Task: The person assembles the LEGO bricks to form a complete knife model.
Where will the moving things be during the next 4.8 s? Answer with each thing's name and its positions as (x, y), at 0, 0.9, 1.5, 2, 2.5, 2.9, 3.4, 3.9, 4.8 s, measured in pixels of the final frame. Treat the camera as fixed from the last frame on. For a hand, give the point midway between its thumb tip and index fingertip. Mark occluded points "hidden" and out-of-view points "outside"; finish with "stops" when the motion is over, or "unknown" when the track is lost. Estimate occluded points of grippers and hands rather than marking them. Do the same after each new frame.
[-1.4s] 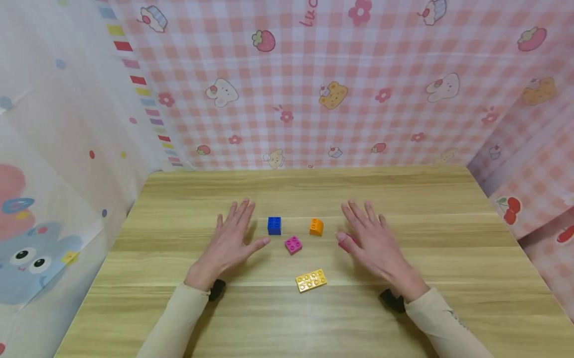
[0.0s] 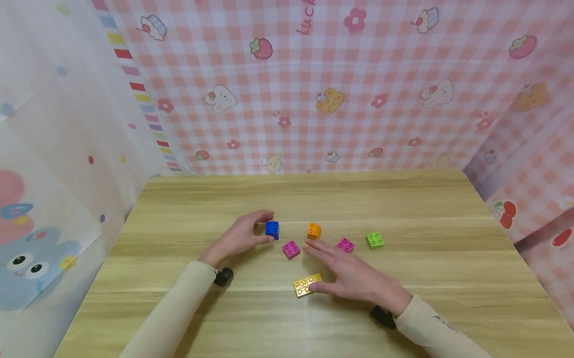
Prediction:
blue square brick: (272, 230) (271, 230) (270, 231) (269, 241) (272, 253) (280, 264) (290, 273) (291, 277) (290, 281)
long yellow plate brick: (309, 285) (308, 285) (312, 281) (318, 267) (323, 258) (327, 252) (329, 249) (329, 249) (315, 259)
left hand: (274, 224) (272, 227) (272, 229) (270, 238) (273, 252) (281, 262) (289, 270) (292, 273) (288, 271)
right hand: (304, 262) (302, 280) (307, 277) (314, 265) (319, 257) (323, 251) (324, 248) (324, 248) (311, 257)

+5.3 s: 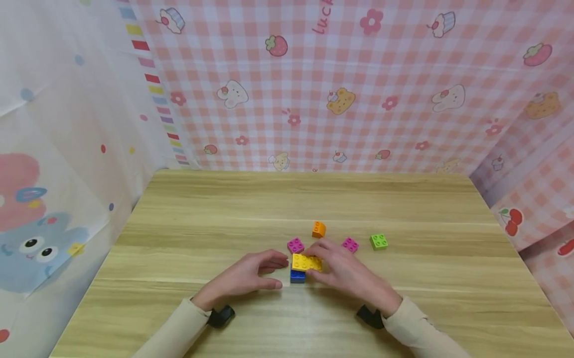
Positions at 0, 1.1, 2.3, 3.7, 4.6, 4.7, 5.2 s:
magenta square brick: (295, 246) (295, 246) (295, 246) (304, 241) (308, 246) (307, 248) (307, 255)
right hand: (303, 261) (294, 267) (296, 239) (300, 240) (305, 245) (304, 247) (301, 252)

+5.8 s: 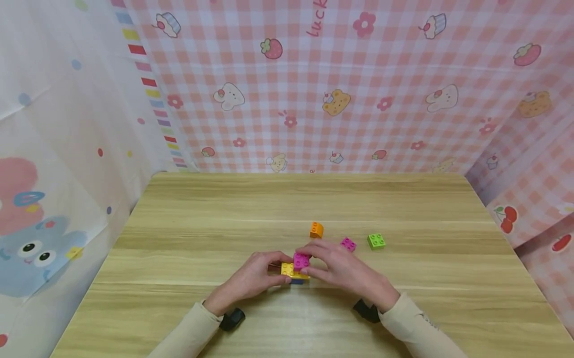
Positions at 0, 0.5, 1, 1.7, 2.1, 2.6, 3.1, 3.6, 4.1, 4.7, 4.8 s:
left hand: (292, 268) (292, 269) (292, 269) (292, 270) (293, 271) (294, 268) (296, 265) (298, 262) stops
right hand: (297, 259) (294, 263) (293, 264) (293, 266) (296, 264) (320, 252) (338, 244) (341, 243) (345, 243) (342, 238) (340, 239)

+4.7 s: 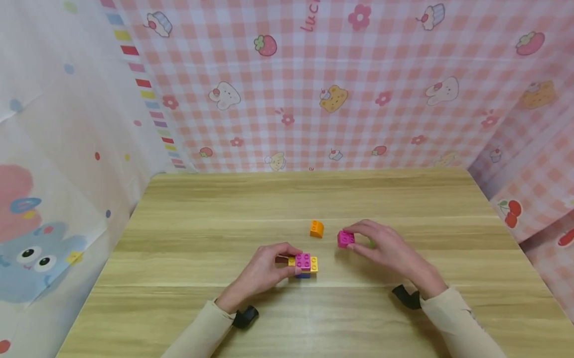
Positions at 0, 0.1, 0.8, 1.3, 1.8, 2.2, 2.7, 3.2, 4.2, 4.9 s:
magenta square brick: (346, 239) (343, 240) (327, 246) (318, 246) (310, 250) (305, 253) (303, 257) stops
right hand: (342, 237) (339, 237) (323, 243) (314, 244) (305, 248) (301, 251) (299, 254) (298, 256) (299, 254) (331, 240)

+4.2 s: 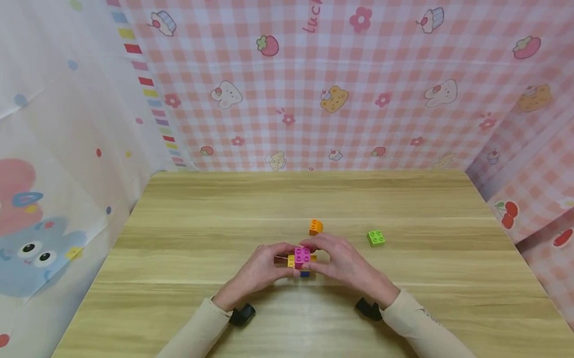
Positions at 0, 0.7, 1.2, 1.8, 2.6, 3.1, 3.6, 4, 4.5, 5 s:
lime green square brick: (376, 238) (376, 238) (376, 238) (376, 237) (365, 233) (351, 231) (334, 235) (321, 239) (311, 244) (307, 248)
right hand: (299, 252) (330, 239) (354, 231) (365, 232) (359, 230) (345, 229) (329, 233) (316, 237) (307, 245) (303, 247)

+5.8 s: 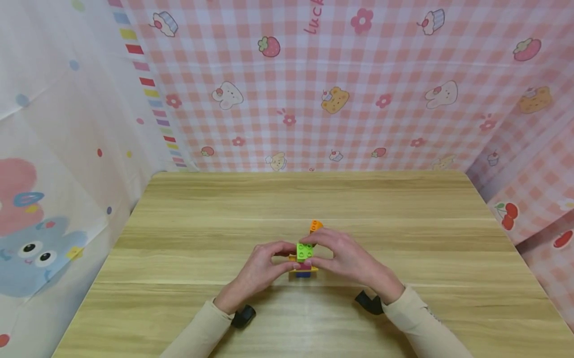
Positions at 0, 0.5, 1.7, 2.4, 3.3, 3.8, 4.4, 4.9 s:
right hand: (301, 251) (299, 252) (303, 247) (318, 223) (307, 221) (312, 225) (314, 219) (316, 218)

